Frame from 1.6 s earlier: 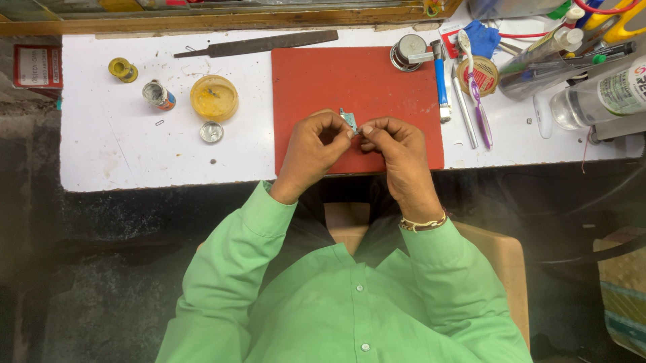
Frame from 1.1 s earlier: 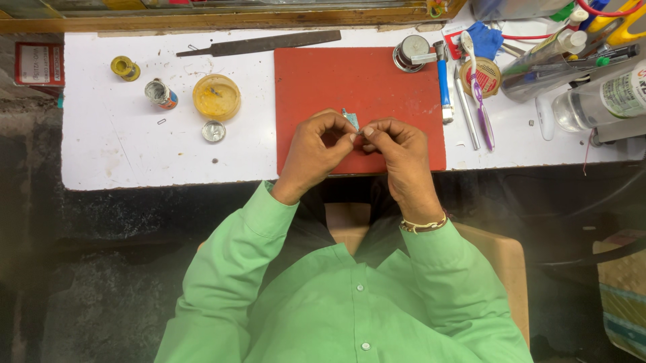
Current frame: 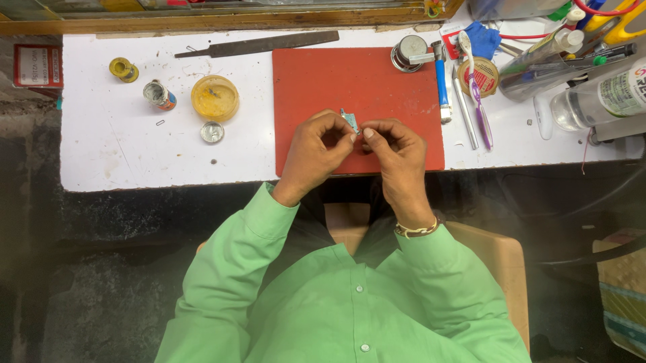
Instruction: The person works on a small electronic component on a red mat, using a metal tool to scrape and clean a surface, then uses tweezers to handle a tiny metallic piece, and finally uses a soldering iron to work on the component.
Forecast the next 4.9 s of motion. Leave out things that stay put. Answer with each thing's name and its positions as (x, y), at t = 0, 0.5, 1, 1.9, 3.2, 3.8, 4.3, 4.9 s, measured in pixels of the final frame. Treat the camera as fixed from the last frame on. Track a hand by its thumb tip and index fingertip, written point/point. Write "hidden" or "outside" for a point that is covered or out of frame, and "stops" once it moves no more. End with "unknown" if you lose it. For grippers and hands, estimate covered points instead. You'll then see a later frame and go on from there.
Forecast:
tiny silver metal piece: (358, 133) (358, 134) (373, 129) (372, 120) stops
round tub of yellow flux paste: (215, 99) (215, 99) (215, 99) (215, 99) (215, 99) (210, 94) (234, 96) (298, 113)
silver craft knife: (464, 110) (464, 110) (464, 110) (464, 110) (464, 110) (464, 110) (459, 96) (435, 141)
left hand: (352, 135)/(349, 137) (353, 138)/(350, 139) (344, 124)/(342, 119) (351, 138)/(340, 105) (254, 111)/(174, 74) (240, 109)/(176, 73) (264, 112)/(203, 71) (313, 134)/(278, 86)
right hand: (368, 131)/(363, 129) (364, 133)/(364, 131) (380, 128)/(381, 129) (377, 117)/(379, 115) (417, 108)/(415, 101) (510, 125)/(521, 117) (463, 113)/(473, 113) (432, 149)/(433, 133)

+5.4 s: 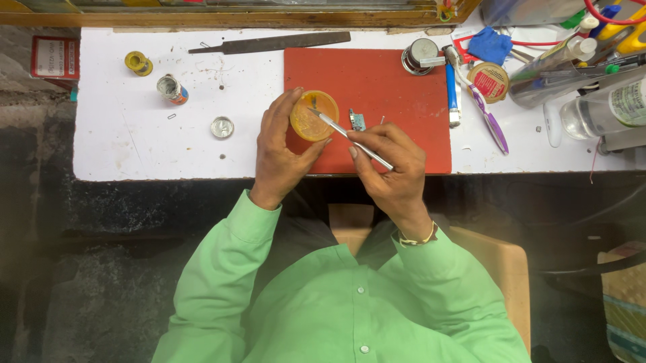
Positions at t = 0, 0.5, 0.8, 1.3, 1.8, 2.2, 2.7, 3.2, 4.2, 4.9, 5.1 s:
round tub of yellow flux paste: (314, 116) (317, 118) (312, 114) (258, 98) stops
silver craft knife: (351, 139) (353, 140) (377, 134) (433, 149) (431, 141) (430, 140) (430, 142) (432, 145) (425, 151) (427, 146) (426, 145)
left hand: (328, 140)/(299, 90) (329, 141)/(302, 90) (326, 139)/(296, 89) (282, 118)/(236, 83) (366, 160)/(366, 135) (380, 161)/(376, 130) stops
right hand: (354, 148)/(353, 131) (358, 148)/(355, 135) (390, 136)/(384, 129) (434, 150)/(438, 143) (433, 139)/(436, 137) (431, 140)/(434, 136) (428, 140)/(431, 138) (430, 146)/(434, 141) (423, 155)/(426, 149) (425, 151)/(429, 145) (424, 150)/(428, 144)

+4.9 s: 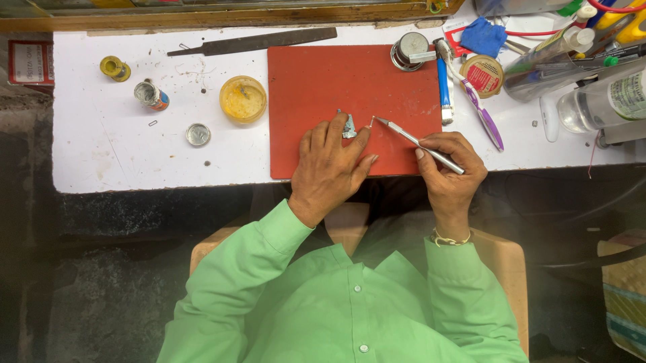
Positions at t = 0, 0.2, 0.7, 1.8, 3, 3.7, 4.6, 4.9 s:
round tub of yellow flux paste: (243, 100) (243, 100) (243, 100) (243, 100) (243, 100) (285, 95) (285, 96) (295, 104)
silver craft knife: (420, 145) (419, 144) (418, 145) (416, 152) (435, 139) (377, 137) (373, 123) (365, 124)
left hand: (372, 158)/(364, 128) (372, 158)/(365, 129) (372, 158)/(365, 128) (371, 158)/(365, 128) (279, 106)/(205, 65) (307, 114)/(258, 71) (309, 115)/(262, 70) (314, 121)/(285, 80)
right hand: (419, 149)/(423, 142) (418, 148)/(422, 142) (416, 149)/(419, 141) (416, 157)/(417, 152) (440, 140)/(442, 135) (372, 138)/(375, 129) (386, 122)/(381, 116) (367, 125)/(369, 117)

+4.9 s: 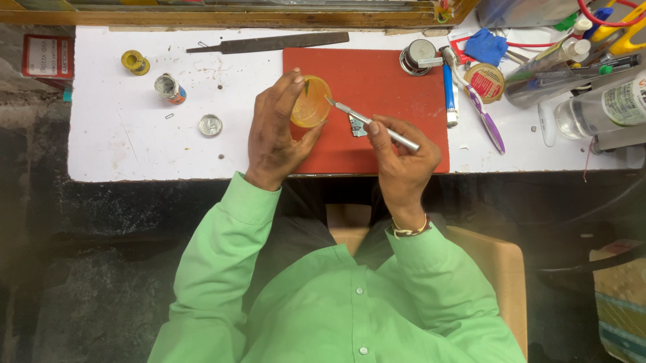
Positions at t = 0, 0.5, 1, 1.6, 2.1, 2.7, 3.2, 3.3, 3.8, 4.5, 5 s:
round tub of yellow flux paste: (308, 102) (296, 93) (248, 89) stops
silver craft knife: (372, 124) (375, 130) (434, 147) (427, 150) (425, 154) (424, 154) (423, 154) (422, 154) (422, 152) (423, 152) (429, 146)
left hand: (322, 121)/(299, 78) (314, 111)/(277, 68) (275, 94)/(229, 66) (365, 150)/(364, 129) (369, 156)/(370, 132) (369, 156)/(369, 130) stops
right hand: (375, 125)/(377, 118) (380, 136)/(383, 123) (430, 145)/(438, 137) (428, 151)/(433, 144) (425, 155)/(430, 149) (423, 156)/(429, 149) (421, 155)/(427, 149) (422, 156)/(428, 149) (423, 154)/(426, 147) (423, 154)/(428, 148) (429, 145)/(434, 139)

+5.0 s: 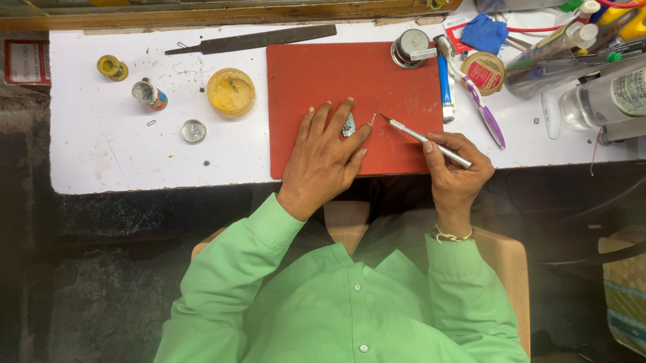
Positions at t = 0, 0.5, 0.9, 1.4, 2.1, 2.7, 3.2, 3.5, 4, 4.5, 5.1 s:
silver craft knife: (426, 141) (423, 139) (423, 140) (422, 143) (420, 145) (417, 148) (415, 152) (423, 154) (447, 129) (486, 121) (468, 100)
left hand: (362, 150)/(367, 124) (363, 151)/(366, 124) (363, 151)/(366, 123) (364, 150)/(366, 123) (363, 151)/(365, 124) (363, 151)/(367, 123) (363, 151)/(366, 124) (363, 151)/(366, 125) (359, 148)/(349, 127) (347, 140)/(331, 99) (348, 139)/(343, 104)
right hand: (426, 140)/(432, 134) (426, 137)/(430, 134) (425, 137)/(429, 134) (421, 144)/(427, 135) (418, 146)/(424, 137) (418, 151)/(422, 143) (416, 155)/(421, 150) (424, 156)/(428, 151) (454, 131)/(459, 127) (482, 119)/(489, 122) (434, 126)/(444, 126)

